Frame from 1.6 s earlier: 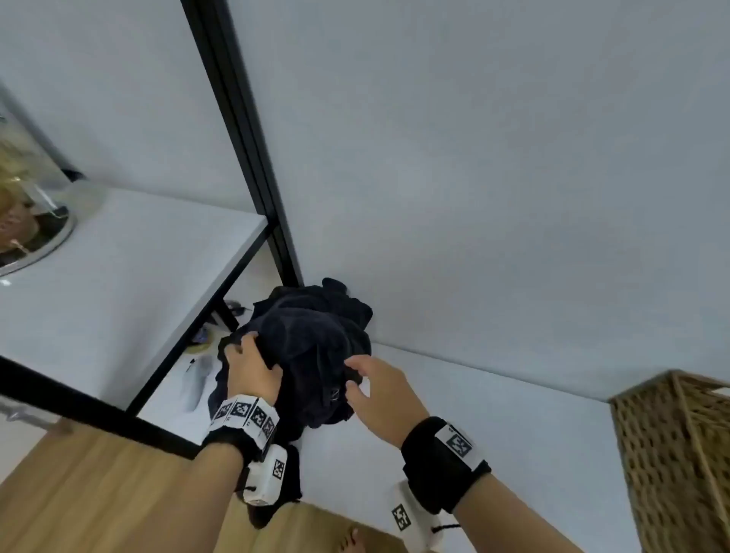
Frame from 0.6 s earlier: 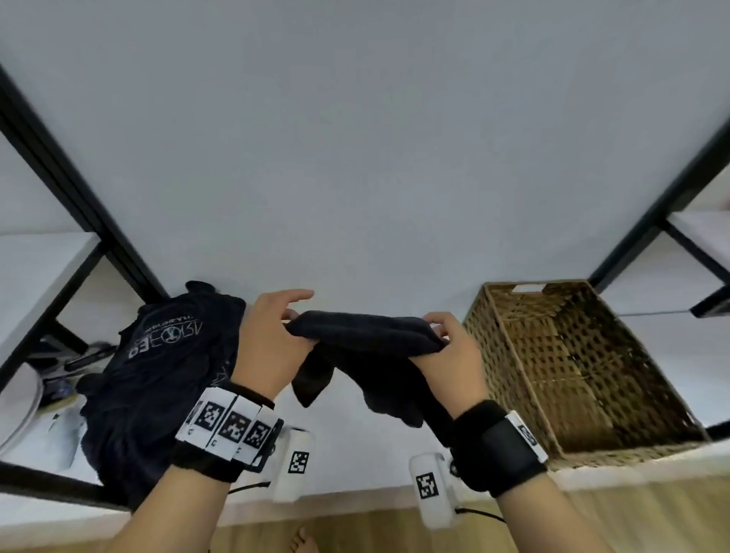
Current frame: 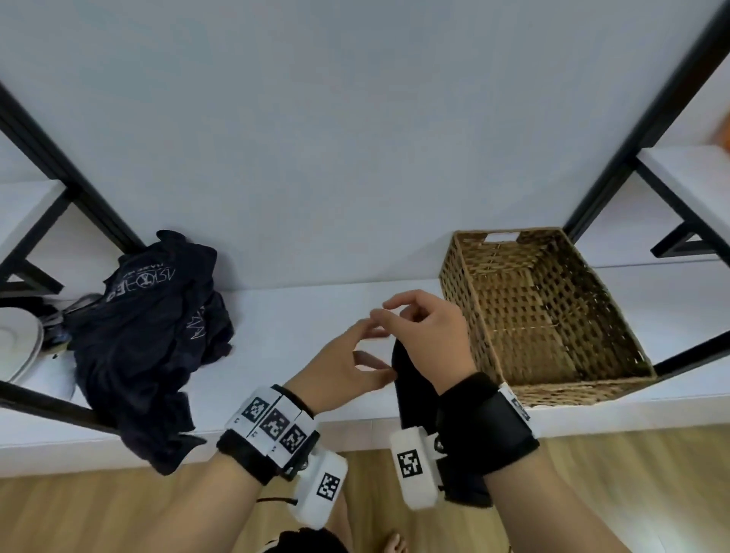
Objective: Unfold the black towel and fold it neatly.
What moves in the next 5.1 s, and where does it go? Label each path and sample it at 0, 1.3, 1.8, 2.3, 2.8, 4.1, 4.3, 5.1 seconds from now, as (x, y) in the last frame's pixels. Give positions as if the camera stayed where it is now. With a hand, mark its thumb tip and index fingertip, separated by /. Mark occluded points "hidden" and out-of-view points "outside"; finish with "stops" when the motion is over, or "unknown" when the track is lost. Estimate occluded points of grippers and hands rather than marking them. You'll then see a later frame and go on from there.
black towel with white logo: (414, 393) (304, 336) (310, 309) (304, 291) (322, 341) (343, 372) (350, 375) (340, 359)
left hand: (399, 372)/(396, 322) (176, 307)/(193, 294) (206, 265)/(212, 265) (223, 309)/(233, 289) (240, 396)/(244, 389) (392, 346)/(429, 329) (389, 347)/(428, 325) (413, 313)/(435, 295)
right hand: (375, 311)/(384, 311) (430, 336)/(407, 320) (416, 277)/(413, 266) (385, 314)/(380, 298) (373, 403)/(374, 391) (430, 387)/(438, 398) (427, 387)/(441, 398) (434, 394)/(448, 388)

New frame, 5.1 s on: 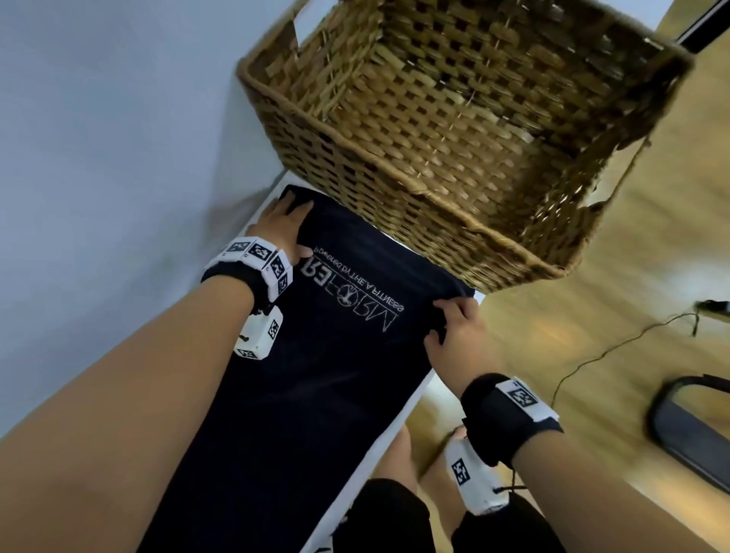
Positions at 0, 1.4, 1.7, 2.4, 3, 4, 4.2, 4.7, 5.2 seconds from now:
black towel with white logo: (291, 416) (262, 410) (271, 414) (280, 373) (299, 377) (340, 342) (337, 342) (335, 348) (323, 414)
left hand: (305, 251)/(307, 199) outside outside (161, 542)/(143, 519) (127, 397)/(110, 380) (306, 196)/(293, 199) (322, 197)/(296, 184) (265, 245)/(252, 242) (179, 420)/(168, 419)
right hand: (433, 330)/(436, 302) outside outside/(219, 533) (281, 499)/(285, 480) (363, 412)/(338, 399) (461, 295)/(466, 298) (462, 294)/(464, 294) (448, 309)/(451, 311) (433, 328)/(440, 339)

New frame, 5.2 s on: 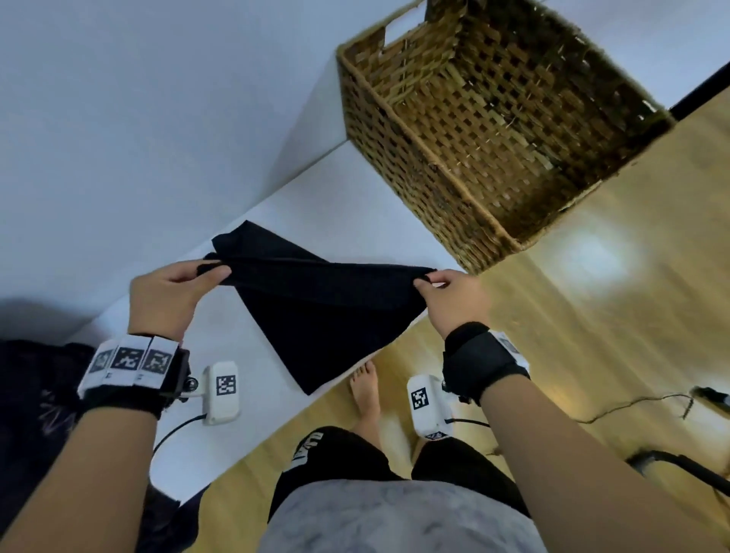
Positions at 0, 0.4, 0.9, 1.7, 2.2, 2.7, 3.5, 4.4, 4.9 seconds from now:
black towel with white logo: (319, 302) (281, 356) hidden (126, 345) (14, 307) (253, 363) (247, 314) (248, 291) (244, 298)
left hand: (225, 266)/(219, 262) outside outside outside outside (206, 449)/(197, 452) (181, 359)/(185, 354) (267, 321)/(243, 284) (208, 349)/(180, 359)
right hand: (419, 275)/(421, 284) (397, 223)/(396, 218) (298, 20)/(305, 28) (298, 120)/(292, 106) (271, 106)/(265, 94) (389, 299)/(382, 299) (340, 234)/(338, 237) (300, 291)/(285, 259) (331, 261)/(325, 233)

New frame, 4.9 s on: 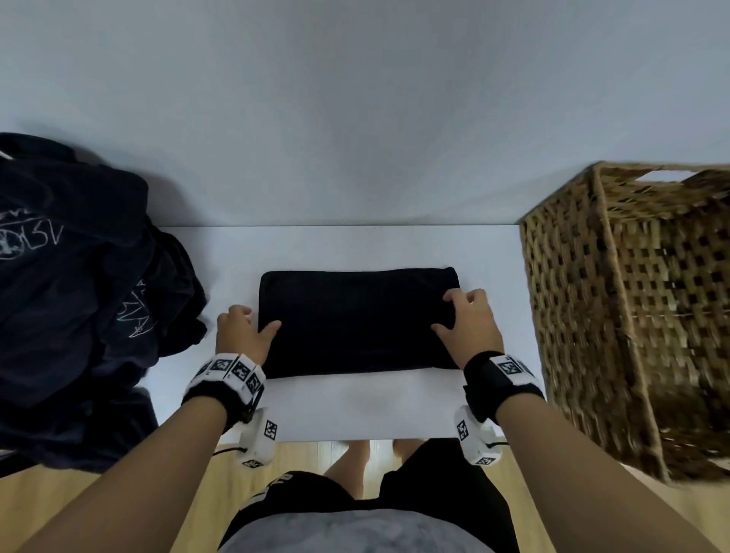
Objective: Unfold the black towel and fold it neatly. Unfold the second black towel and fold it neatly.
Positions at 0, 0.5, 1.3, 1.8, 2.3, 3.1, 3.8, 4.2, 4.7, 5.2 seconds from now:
black towel with white logo: (358, 320) (318, 344) (332, 354) (339, 353) (375, 332) (490, 262) stops
black towel with white logo: (51, 245) (51, 245) (51, 245) (51, 245) (51, 245) (51, 245) (51, 245) (54, 250) (52, 259) (293, 343)
left hand: (278, 323)/(249, 313) (256, 342)/(249, 340) (291, 346)/(290, 338) (304, 351)/(289, 338) (345, 327)/(328, 319) (448, 257)/(435, 258) (240, 279)/(247, 274) (34, 291)/outside outside (166, 280)/(123, 323)
right hand: (437, 325)/(448, 296) (372, 360)/(384, 310) (357, 327)/(356, 338) (371, 339)/(380, 322) (421, 344)/(439, 318) (499, 341)/(504, 322) (344, 324)/(336, 306) (189, 316)/(179, 296) (27, 278)/(10, 240) (417, 303)/(410, 299)

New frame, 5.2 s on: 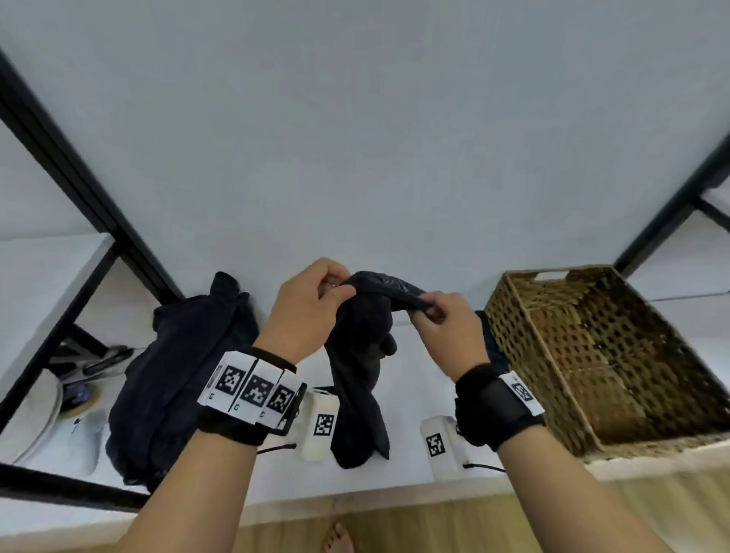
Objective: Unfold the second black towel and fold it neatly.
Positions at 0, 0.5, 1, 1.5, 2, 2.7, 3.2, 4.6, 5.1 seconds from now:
black towel with white logo: (360, 348) (439, 427) (413, 454) (396, 465) (363, 435) (356, 411) (363, 407) stops
left hand: (349, 285)/(352, 284) (428, 365)/(421, 375) (374, 360)/(381, 376) (321, 385)/(323, 410) (303, 394)/(305, 394) (296, 391)/(305, 383) (314, 410)/(338, 375) (318, 447)/(324, 385) (316, 441)/(311, 429)
right hand: (412, 311)/(409, 309) (442, 335)/(442, 332) (440, 453)/(443, 459) (457, 409)/(444, 402) (411, 410)/(409, 401) (397, 386)/(413, 391) (403, 365)/(402, 363) (386, 421)/(390, 380) (440, 477)/(438, 477)

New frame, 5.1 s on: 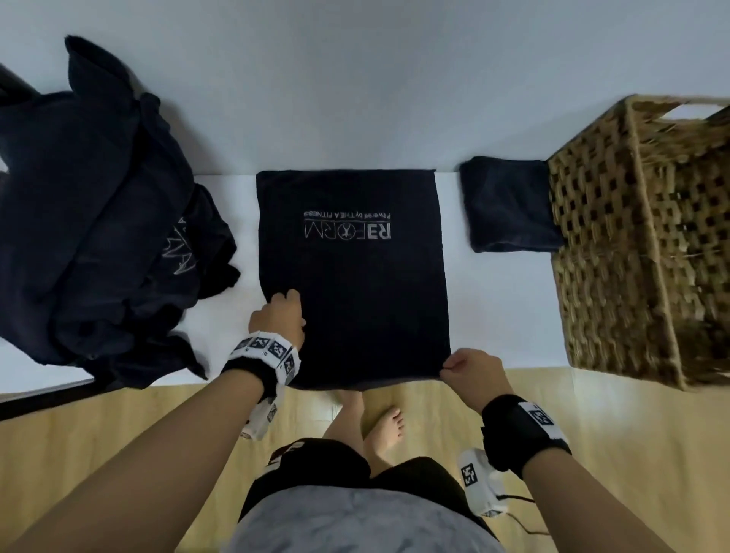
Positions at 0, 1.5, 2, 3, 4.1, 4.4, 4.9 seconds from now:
black towel with white logo: (356, 285) (362, 315) (361, 308) (353, 285) (354, 315) (352, 309) (356, 307)
left hand: (297, 319)/(290, 305) (292, 372)/(297, 367) (257, 319)/(244, 321) (275, 357)/(261, 350) (256, 406)/(266, 388) (266, 435)/(272, 393) (281, 403)/(275, 392)
right hand: (445, 371)/(442, 372) (459, 362)/(459, 362) (483, 321)/(460, 319) (429, 343)/(443, 321) (425, 415)/(430, 366) (428, 416)/(427, 404) (405, 423)/(389, 395)

